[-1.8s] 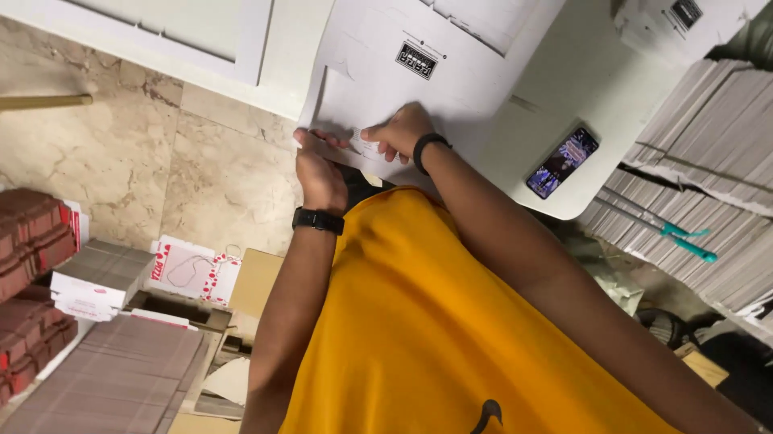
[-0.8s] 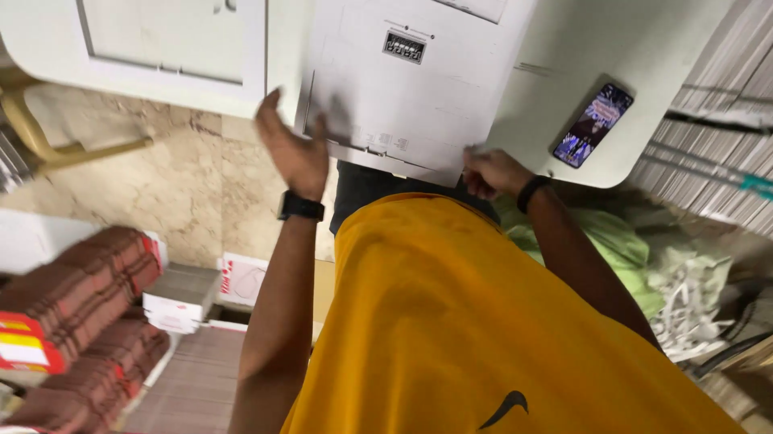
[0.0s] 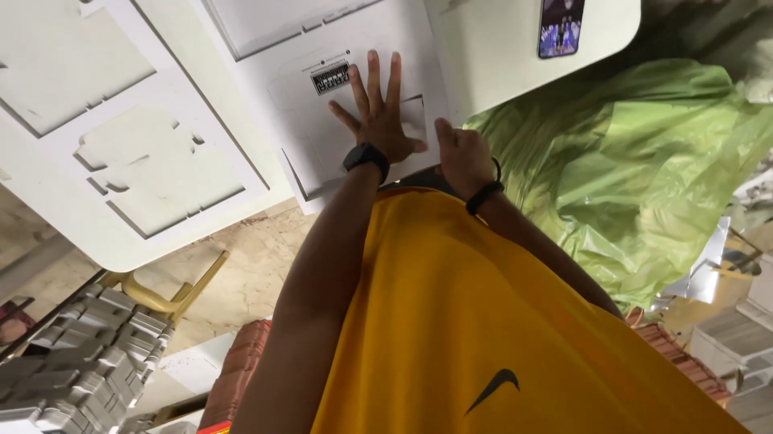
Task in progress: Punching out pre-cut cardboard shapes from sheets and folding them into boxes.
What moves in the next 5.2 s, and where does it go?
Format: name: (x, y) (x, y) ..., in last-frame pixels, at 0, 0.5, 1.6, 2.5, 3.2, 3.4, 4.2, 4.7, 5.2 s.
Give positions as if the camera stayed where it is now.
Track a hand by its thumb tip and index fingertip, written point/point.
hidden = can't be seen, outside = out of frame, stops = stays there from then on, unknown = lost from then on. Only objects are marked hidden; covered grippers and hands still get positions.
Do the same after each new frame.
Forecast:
left hand: (428, 153)/(393, 61) (428, 131)/(381, 30) (257, 87)/(251, 88) (311, 49)/(306, 33) (320, 66)/(320, 37) (319, 64)/(317, 42) (318, 74)/(317, 50) (301, 80)/(308, 32) (283, 80)/(287, 50)
right hand: (440, 123)/(444, 166) (418, 118)/(428, 135) (328, 94)/(340, 107) (322, 53)/(321, 89) (318, 52)/(324, 77) (321, 56)/(323, 82) (324, 62)/(324, 78) (311, 65)/(318, 76) (302, 81)/(315, 105)

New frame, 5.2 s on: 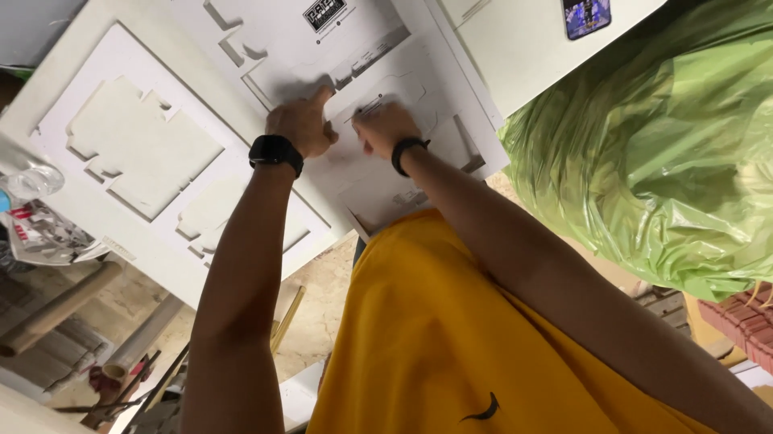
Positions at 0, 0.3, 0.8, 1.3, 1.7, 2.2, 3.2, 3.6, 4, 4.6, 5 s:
left hand: (329, 130)/(327, 103) (334, 142)/(323, 116) (339, 140)/(336, 135) (305, 167)/(272, 158) (321, 173)/(318, 174) (323, 176)/(321, 175) (327, 175)/(321, 175) (326, 177)/(318, 176) (327, 173)/(321, 171) (335, 174)/(316, 169) (328, 176)/(312, 182)
right hand: (345, 128)/(360, 145) (330, 144)/(355, 164) (350, 145)/(357, 160) (329, 153)/(349, 165) (331, 171)/(349, 187) (324, 186)/(344, 194) (325, 178)/(335, 186) (328, 177)/(338, 183) (326, 179)/(342, 185) (343, 171)/(341, 177) (333, 179)/(341, 184)

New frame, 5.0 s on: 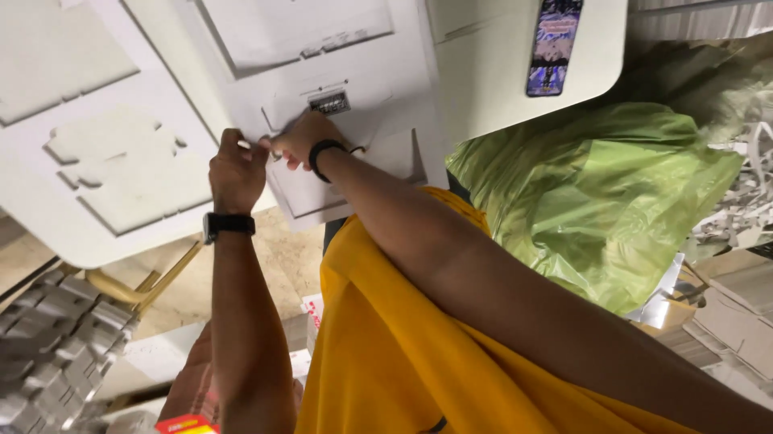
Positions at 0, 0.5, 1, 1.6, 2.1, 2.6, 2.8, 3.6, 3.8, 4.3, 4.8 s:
white die-cut cardboard sheet frames: (316, 68) (318, 64) (318, 65) (332, 63) (323, 67) (322, 71) (323, 68) (317, 62) (329, 58) stops
left hand: (270, 141)/(249, 141) (286, 167)/(269, 162) (279, 173)/(265, 164) (301, 120)/(262, 126) (391, 82)/(289, 61) (393, 82)/(279, 64) (392, 80)/(280, 62) (388, 86)/(277, 61) (396, 79)/(282, 57) (375, 89)/(276, 65) (403, 97)/(303, 59)
right hand: (276, 147)/(282, 155) (300, 186)/(317, 188) (304, 185)/(320, 184) (419, 75)/(438, 68) (412, 77)/(429, 86) (409, 78)/(436, 94) (399, 75)/(412, 86) (398, 86)/(437, 96) (407, 73)/(424, 77) (392, 84)/(399, 80) (422, 109)/(430, 104)

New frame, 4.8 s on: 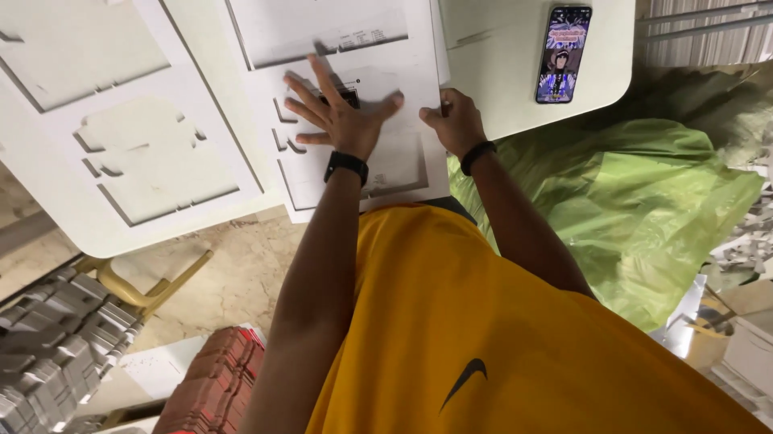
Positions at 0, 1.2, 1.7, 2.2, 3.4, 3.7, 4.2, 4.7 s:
left hand: (402, 99)/(307, 59) (407, 110)/(319, 58) (397, 113)/(316, 57) (403, 93)/(315, 58) (395, 105)/(314, 51) (397, 103)/(309, 49) (400, 111)/(308, 55) (404, 150)/(367, 77)
right hand: (420, 111)/(429, 107) (421, 111)/(435, 109) (408, 118)/(425, 111) (392, 125)/(422, 142) (403, 133)/(415, 116) (399, 127)/(416, 109) (403, 128)/(416, 135) (393, 121)/(410, 124)

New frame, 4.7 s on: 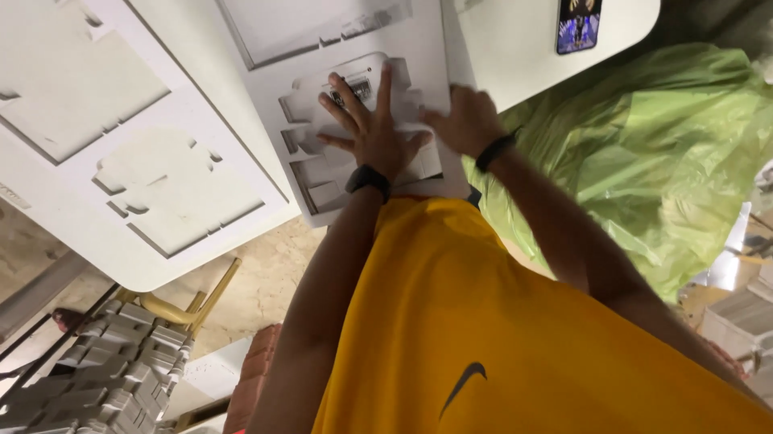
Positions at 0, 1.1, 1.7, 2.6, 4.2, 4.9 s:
white die-cut cardboard sheet frames: (335, 54) (341, 56) (344, 54) (347, 44) (352, 65) (377, 44)
left hand: (431, 141)/(384, 74) (435, 140)/(401, 75) (434, 144)/(401, 74) (404, 84)/(320, 51) (290, 117)/(269, 77) (325, 83)/(292, 83)
right hand: (420, 116)/(435, 115) (423, 87)/(449, 84) (435, 50)/(430, 76) (431, 52)/(434, 98) (457, 59)/(439, 90) (489, 52)/(448, 66)

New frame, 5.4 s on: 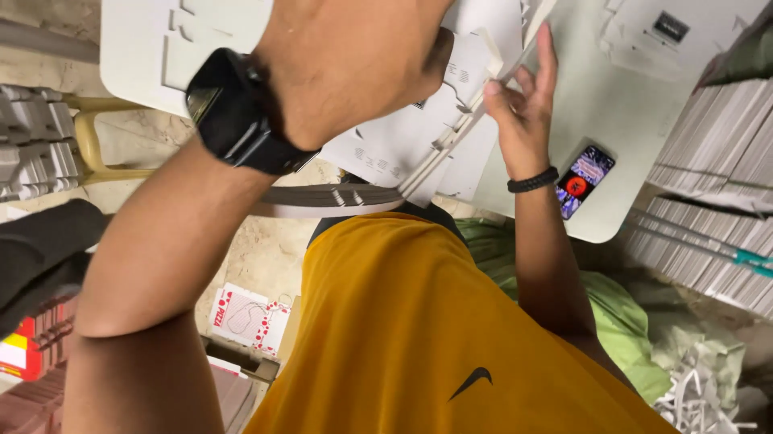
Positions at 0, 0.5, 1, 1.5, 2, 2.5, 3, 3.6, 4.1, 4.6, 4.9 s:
bunch of white box blanks with black logo: (401, 121) (401, 121) (401, 121) (401, 121) (401, 121) (401, 121) (401, 121) (401, 121) (414, 125) (504, 110) (538, 131)
right hand: (489, 83)/(542, 32) (315, 11)/outside outside outside outside (268, 2)/outside (271, 3)/outside (370, 112)/(388, 89) (437, 187)/(463, 187) (533, 139)/(583, 94) (561, 173)/(560, 162)

